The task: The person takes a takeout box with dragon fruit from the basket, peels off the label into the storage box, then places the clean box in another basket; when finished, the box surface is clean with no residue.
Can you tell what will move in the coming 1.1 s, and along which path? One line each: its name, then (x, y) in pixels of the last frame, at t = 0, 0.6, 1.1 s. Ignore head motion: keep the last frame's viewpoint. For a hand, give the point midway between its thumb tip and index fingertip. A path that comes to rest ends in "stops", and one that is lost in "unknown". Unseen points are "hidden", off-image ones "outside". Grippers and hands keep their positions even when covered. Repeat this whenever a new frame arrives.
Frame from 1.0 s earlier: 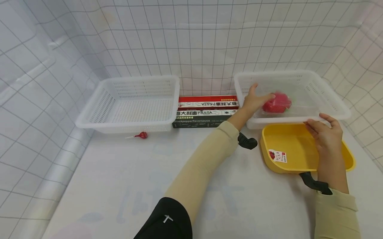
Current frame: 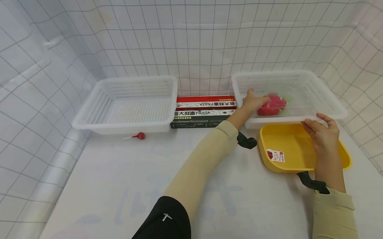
left hand: (255, 93) (255, 94) (247, 96)

